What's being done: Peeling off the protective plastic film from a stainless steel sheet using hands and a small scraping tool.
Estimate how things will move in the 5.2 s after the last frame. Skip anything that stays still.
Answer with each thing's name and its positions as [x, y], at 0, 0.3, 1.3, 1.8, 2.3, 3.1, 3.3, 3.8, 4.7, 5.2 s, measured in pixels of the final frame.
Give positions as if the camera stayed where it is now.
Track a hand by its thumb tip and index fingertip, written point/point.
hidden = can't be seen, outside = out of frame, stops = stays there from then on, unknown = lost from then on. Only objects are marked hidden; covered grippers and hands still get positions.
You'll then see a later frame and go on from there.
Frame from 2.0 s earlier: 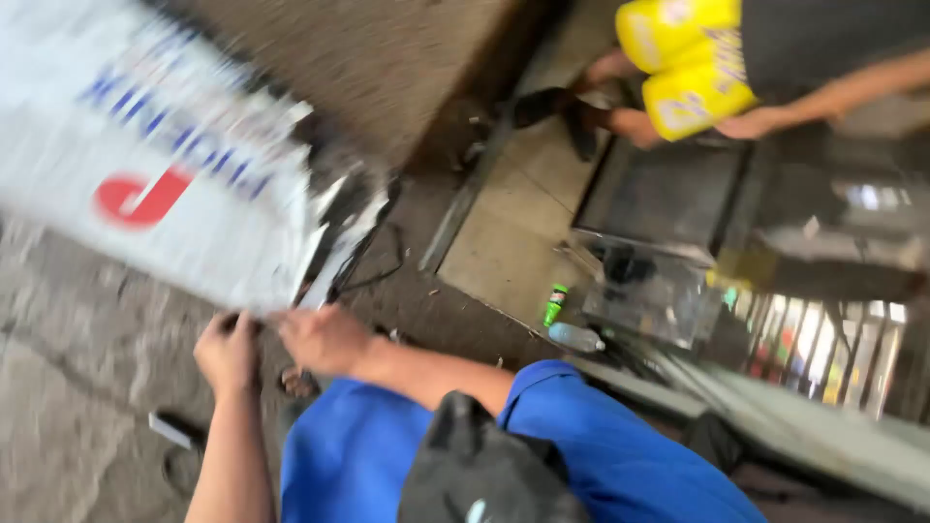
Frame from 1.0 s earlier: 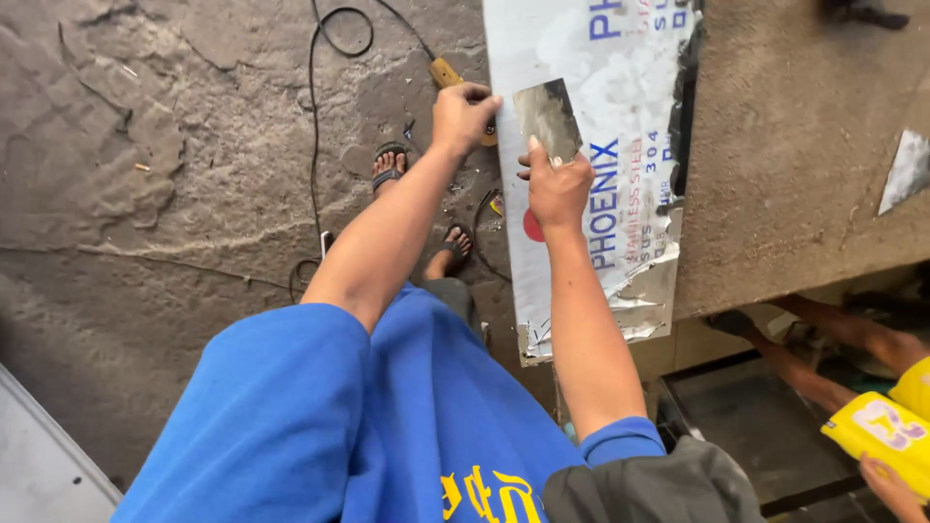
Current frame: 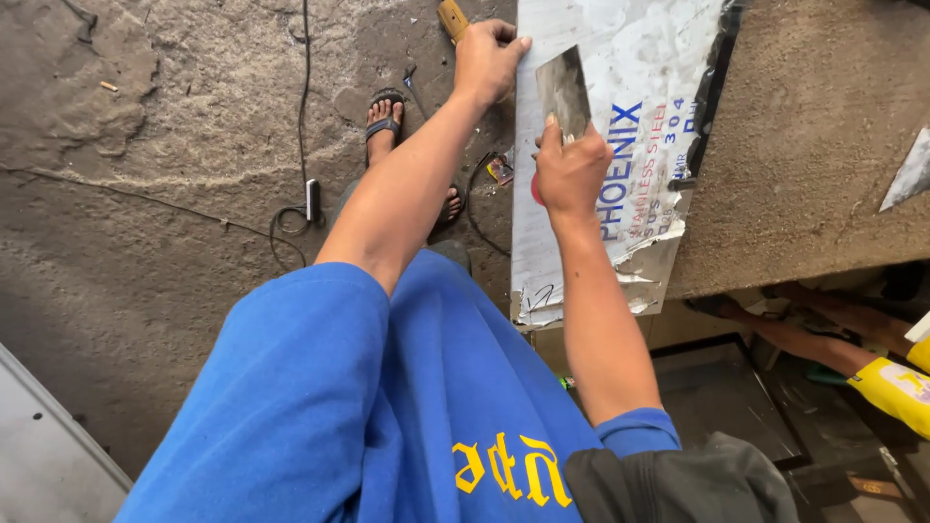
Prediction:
small flat metal scraper plate: [564, 96] [565, 145] [530, 180] [548, 126] [547, 122] [546, 164] [545, 184] [535, 223] [524, 259] [518, 299]
left hand: [527, 42]/[522, 42] [519, 100]/[512, 89] [528, 124]/[525, 104] [503, 75]/[507, 76] [511, 76]/[515, 73] [514, 68]/[518, 68] [515, 68]/[519, 66] [518, 67]/[515, 74] [520, 153]/[513, 159] unknown
right hand: [552, 120]/[554, 129] [540, 157]/[537, 167] [535, 137]/[542, 121] [530, 56]/[540, 67] [530, 51]/[542, 63] [529, 94]/[538, 105] [532, 116]/[540, 124] [528, 165]/[534, 172] [528, 209]/[528, 215] [520, 256]/[521, 259]

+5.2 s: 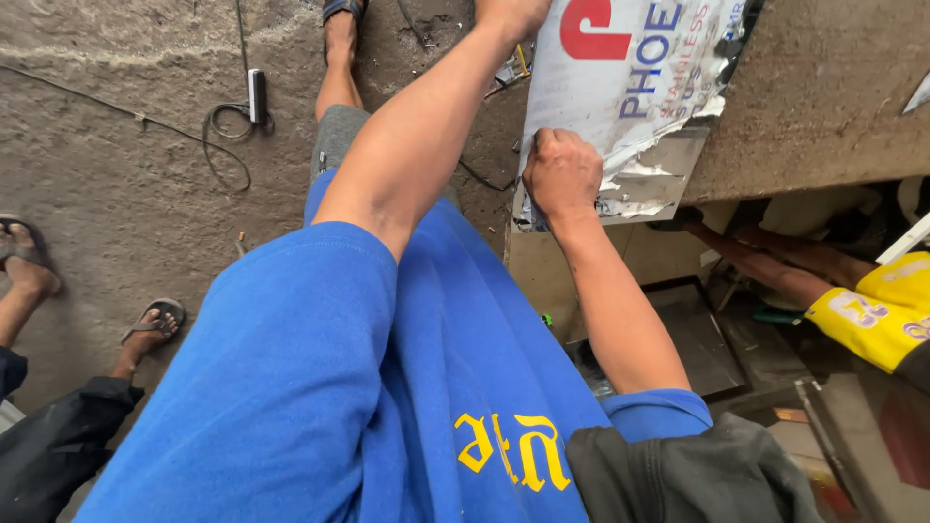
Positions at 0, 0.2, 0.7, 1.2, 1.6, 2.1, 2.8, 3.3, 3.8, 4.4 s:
small flat metal scraper plate: [535, 200] [529, 220] [573, 242] outside outside hidden hidden hidden hidden hidden
right hand: [541, 147]/[542, 151] [534, 181]/[534, 185] [599, 197]/[598, 196] outside unknown

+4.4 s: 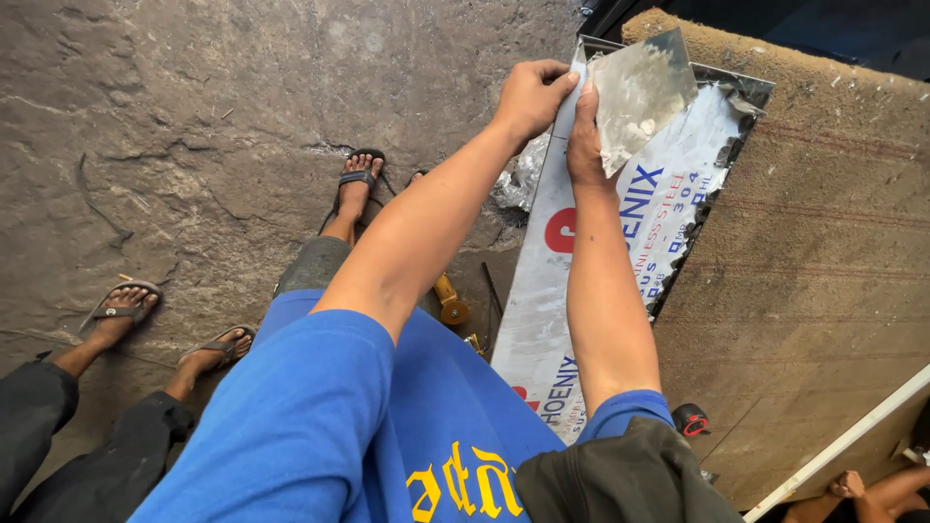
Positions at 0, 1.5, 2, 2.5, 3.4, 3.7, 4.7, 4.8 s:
small flat metal scraper plate: [639, 96] [590, 133] [581, 161] [571, 202] [544, 291] [539, 303] [500, 401] [500, 412]
left hand: [576, 76]/[577, 75] [569, 78]/[573, 80] [547, 134]/[554, 139] [550, 145]/[556, 144] [499, 258]/[503, 254] [499, 297]/[506, 294] [478, 348]/[491, 356] [477, 357]/[495, 362]
right hand: [587, 87]/[605, 66] [578, 121]/[576, 113] [562, 148]/[566, 147] [552, 188]/[561, 184] [527, 279]/[532, 281] [523, 295]/[527, 294] [490, 394]/[497, 386] [490, 403]/[496, 400]

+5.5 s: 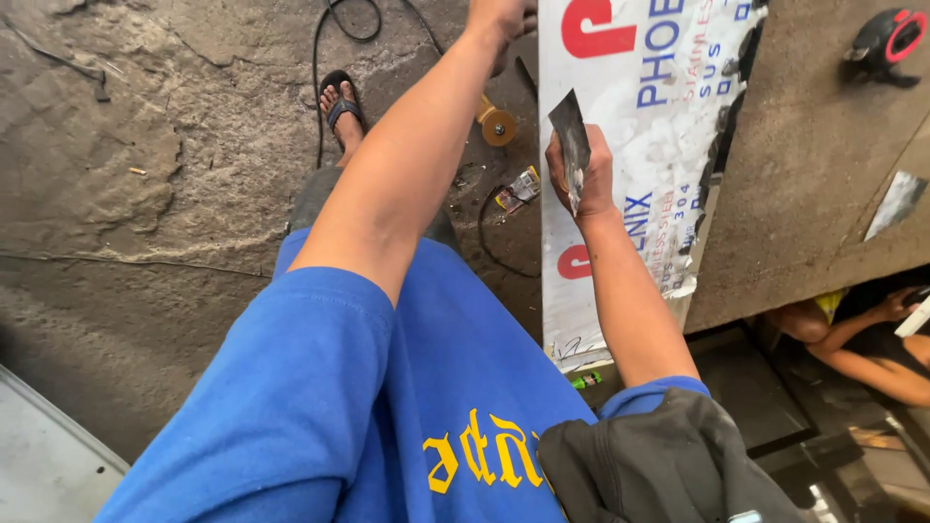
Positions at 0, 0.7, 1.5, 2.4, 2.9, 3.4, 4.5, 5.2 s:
small flat metal scraper plate: [570, 145] [569, 240] [740, 305] hidden hidden hidden hidden hidden
right hand: [553, 132]/[562, 144] [563, 230]/[569, 243] [711, 284]/[714, 288] [561, 365]/[564, 363] [550, 343]/[551, 340] [549, 350]/[553, 347] [549, 336]/[585, 358] [558, 344]/[593, 365]

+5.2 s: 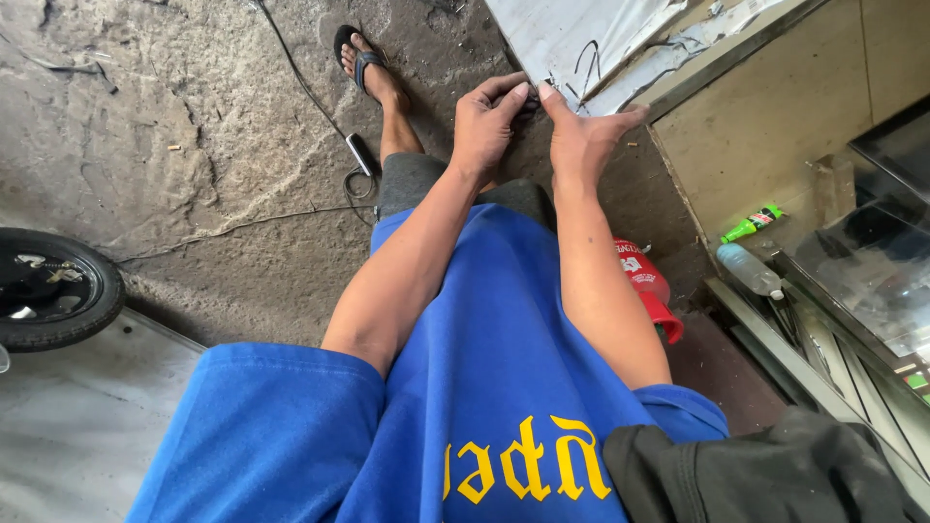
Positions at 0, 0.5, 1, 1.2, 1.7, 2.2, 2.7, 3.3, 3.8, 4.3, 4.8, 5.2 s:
left hand: [525, 88]/[529, 77] [537, 91]/[533, 80] [521, 81]/[527, 81] [525, 79]/[530, 78] [530, 99]/[532, 88] [545, 83]/[545, 68] [535, 101]/[532, 83] [534, 72]/[538, 78] [533, 71]/[536, 73] [536, 68]/[532, 78] [538, 75]/[542, 76] [520, 74]/[535, 76]
right hand: [548, 86]/[647, 112] [573, 103]/[639, 103] [634, 171]/[665, 154] [645, 185]/[670, 170] [545, 91]/[545, 82] [567, 71]/[568, 69] [561, 65]/[566, 52] [562, 63]/[567, 57] [560, 62]/[563, 56] [569, 65]/[568, 54] outside outside

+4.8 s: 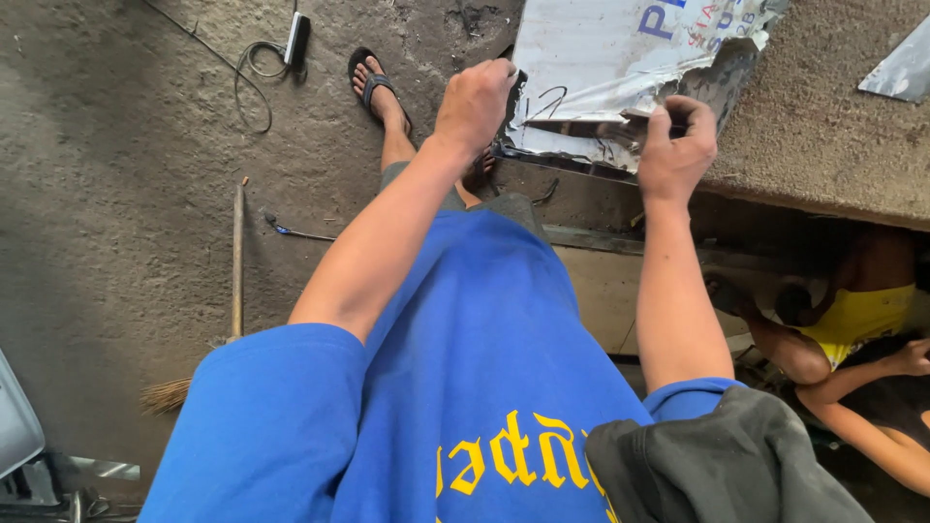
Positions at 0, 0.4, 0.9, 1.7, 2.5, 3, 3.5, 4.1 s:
left hand: [508, 75]/[509, 82] [496, 66]/[504, 79] [497, 87]/[517, 65] [512, 69]/[508, 71] [516, 83]/[516, 80] [499, 71]/[506, 77] stops
right hand: [665, 111]/[669, 103] [656, 111]/[695, 84] stops

